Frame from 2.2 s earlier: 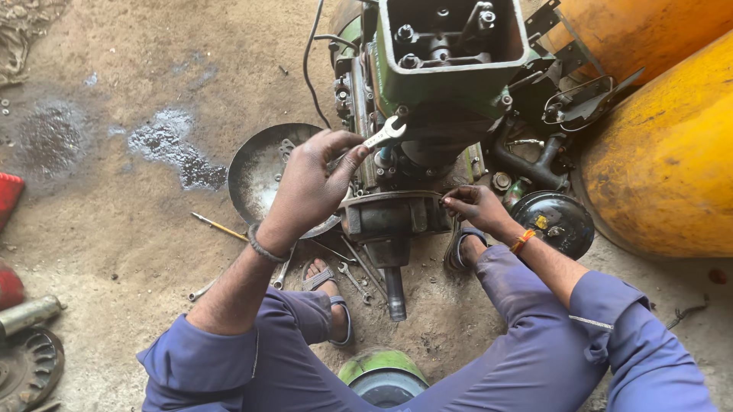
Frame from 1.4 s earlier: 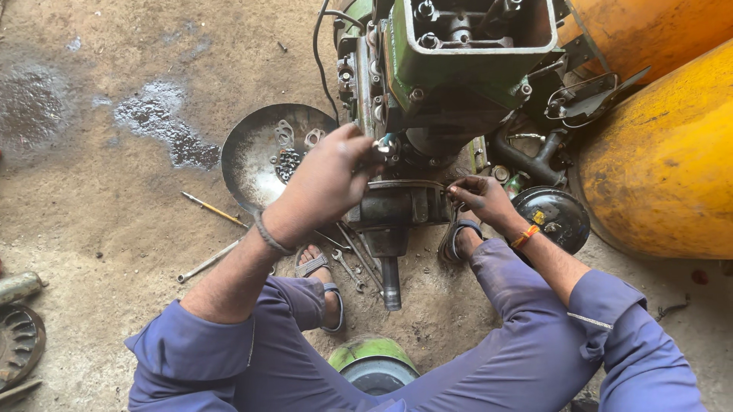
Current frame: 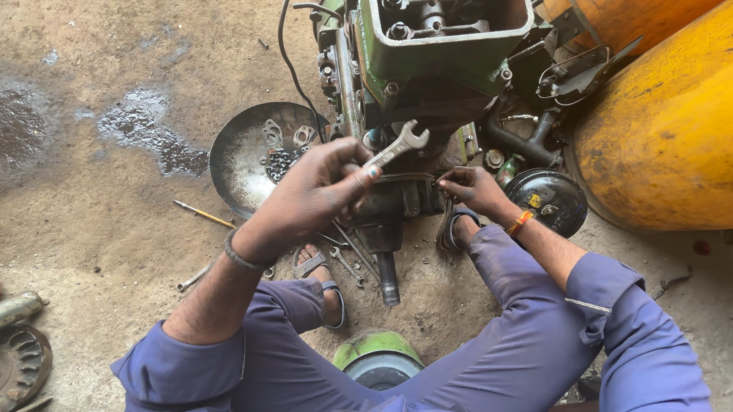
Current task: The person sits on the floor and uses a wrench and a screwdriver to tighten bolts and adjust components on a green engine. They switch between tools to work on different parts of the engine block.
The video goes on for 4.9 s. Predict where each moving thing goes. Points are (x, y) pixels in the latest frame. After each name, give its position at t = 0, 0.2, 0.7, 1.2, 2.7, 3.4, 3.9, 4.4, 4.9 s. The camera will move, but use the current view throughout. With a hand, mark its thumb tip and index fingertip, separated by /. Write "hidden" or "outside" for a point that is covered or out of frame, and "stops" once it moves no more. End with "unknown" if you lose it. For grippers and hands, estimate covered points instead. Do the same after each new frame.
silver open-ended wrench: (376, 162) (364, 145) (360, 135) (365, 132) (355, 129) (367, 139) (362, 140) (361, 135) (356, 138)
left hand: (372, 174)/(371, 180) (368, 152)/(365, 163) (363, 139)/(360, 150) (368, 138)/(363, 150) (365, 120)/(351, 137) (339, 87)/(367, 118) (239, 66)/(272, 115) (294, 97)/(331, 131) (266, 94)/(296, 104)
right hand: (442, 185)/(439, 185) (442, 185)/(440, 186) (442, 184)/(440, 184) (442, 183)/(439, 185) (427, 189)/(424, 190) (395, 102)/(346, 103) (385, 110)/(367, 139) (373, 102)/(355, 129) (359, 111)/(352, 136)

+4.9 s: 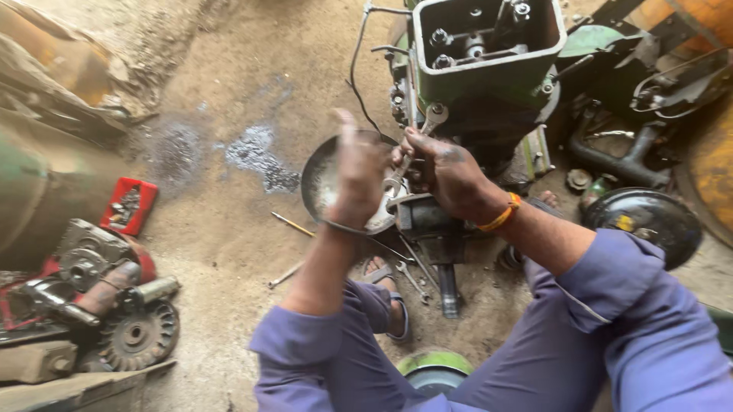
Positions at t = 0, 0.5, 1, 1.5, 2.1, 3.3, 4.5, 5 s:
silver open-ended wrench: (412, 153) (411, 153) (414, 156) (417, 147) (400, 154) (338, 155) (372, 159) (332, 205)
left hand: (341, 120)/(368, 128) (295, 115)/(325, 134) (329, 129)/(358, 141) (420, 131)/(436, 154) (406, 149)/(401, 156) (329, 147)/(346, 182) (391, 164)/(390, 167) (376, 194)/(360, 195)
right hand: (415, 130)/(409, 152) (409, 131)/(412, 153) (403, 131)/(415, 161) (459, 149)/(455, 143) (483, 192)/(533, 106) (431, 171)/(465, 103) (373, 321)/(364, 312) (407, 367)/(379, 346)

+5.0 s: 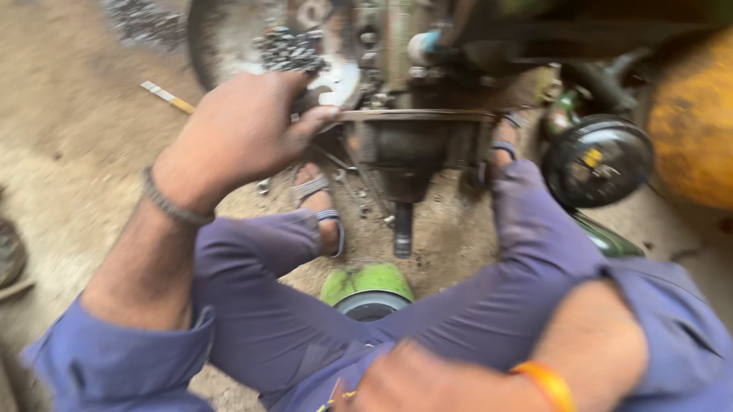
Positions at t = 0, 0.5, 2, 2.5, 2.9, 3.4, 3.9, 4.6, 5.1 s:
silver open-ended wrench: (246, 101) (210, 122) hidden hidden hidden hidden hidden hidden hidden
long screwdriver shaft with yellow sleeve: (189, 109) (189, 109) (293, 46) (451, 203) (464, 169) (480, 139) (460, 155) (454, 152) (447, 167)
green screwdriver handle: hidden hidden hidden hidden (416, 91) (429, 51) (404, 79) (411, 55) (419, 66)
left hand: (329, 110)/(300, 104) (230, 105)/(226, 118) (241, 117)/(245, 105) (419, 171)/(426, 146) (396, 150)/(385, 126) (380, 156)/(368, 136) (373, 158)/(360, 136) (371, 161)/(357, 142) (363, 164)/(352, 143)
right hand: (376, 388)/(341, 372) (436, 211)/(445, 137) (417, 230)/(419, 181) (446, 204)/(438, 202) (462, 161)/(456, 158) (470, 140)/(471, 134) (453, 147)/(460, 144) (447, 147)/(451, 150) (440, 141)/(439, 169)

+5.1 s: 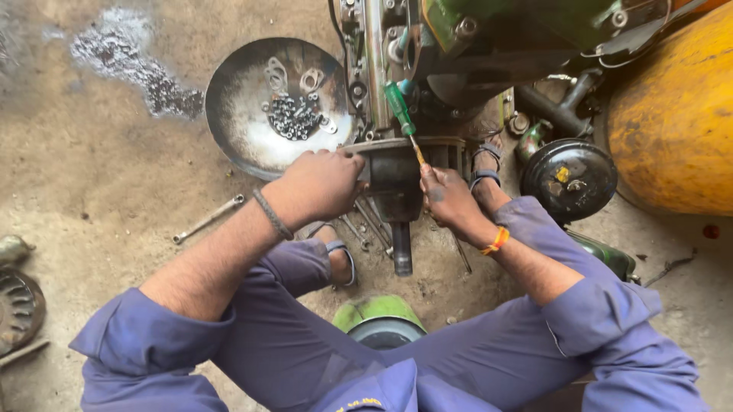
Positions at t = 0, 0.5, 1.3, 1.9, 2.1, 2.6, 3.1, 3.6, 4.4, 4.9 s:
long screwdriver shaft with yellow sleeve: (433, 187) (434, 189) (499, 191) (575, 157) (595, 149) (606, 139) (606, 148) (592, 149) (554, 152) (536, 161)
green screwdriver handle: (400, 109) (400, 108) (397, 194) (354, 170) (401, 189) (390, 170) (354, 178) hidden hidden (336, 161)
left hand: (361, 189)/(350, 174) (359, 189)/(349, 171) (402, 207)/(383, 194) (353, 182)/(355, 163) (396, 200)/(402, 178) (403, 184)/(399, 161) (350, 184)/(347, 162) (386, 179)/(388, 157) (357, 173)/(365, 152) (356, 168)/(355, 152)
right hand: (425, 166)/(427, 190) (423, 168)/(424, 192) (463, 200)/(486, 198) (569, 161)/(571, 152) (635, 135)/(643, 131) (642, 128)/(646, 123) (626, 131)/(624, 132) (610, 136)/(608, 132) (561, 139)/(557, 134) (537, 158)/(532, 149)

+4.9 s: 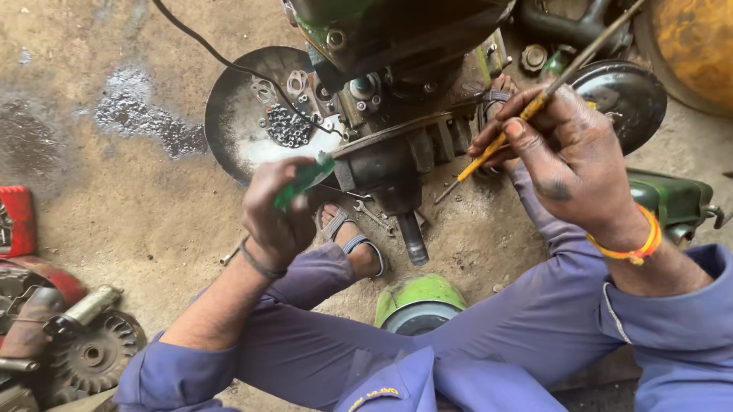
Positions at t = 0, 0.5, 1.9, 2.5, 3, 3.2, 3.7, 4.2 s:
long screwdriver shaft with yellow sleeve: (511, 129) (497, 125) (566, 118) (587, 98) (578, 112) (572, 109) (565, 123) (560, 129)
green screwdriver handle: (305, 181) hidden (359, 184) (371, 166) (390, 202) (388, 192) (391, 221) (389, 202)
left hand: (328, 181)/(320, 167) (345, 178)/(342, 166) (337, 158)/(347, 178) (356, 174)/(354, 164) (370, 192)/(393, 200) (381, 201)/(381, 185) (384, 211)/(391, 220) (392, 219)/(384, 197)
right hand: (511, 126)/(503, 116) (500, 121)/(492, 114) (602, 102)/(594, 101) (631, 82)/(625, 81) (620, 91)/(609, 91) (604, 95)/(594, 98) (595, 102)/(585, 111) (586, 116)/(577, 120)

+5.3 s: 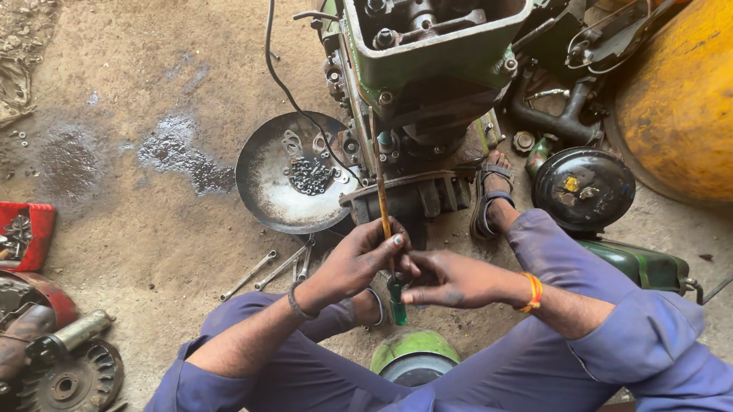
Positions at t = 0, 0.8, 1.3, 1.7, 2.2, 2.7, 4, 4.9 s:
long screwdriver shaft with yellow sleeve: (383, 204) (417, 184) (438, 157) (439, 149) (403, 143) (420, 178) (425, 165) (432, 166)
green screwdriver handle: (397, 302) (425, 283) (446, 250) (434, 237) (371, 252) (421, 277) (429, 262) (437, 264)
left hand: (400, 238)/(405, 248) (426, 158)/(436, 153) (444, 120)/(450, 125) (447, 123)/(449, 118) (417, 122)/(418, 122) (428, 127)/(440, 135) (429, 125)/(439, 129) (437, 128)/(450, 130)
right hand: (405, 299)/(402, 283) (414, 275)/(411, 279) (431, 238)/(432, 246) (428, 216)/(426, 221) (401, 170)/(387, 168) (419, 197)/(409, 198) (426, 177)/(413, 186) (434, 177)/(422, 199)

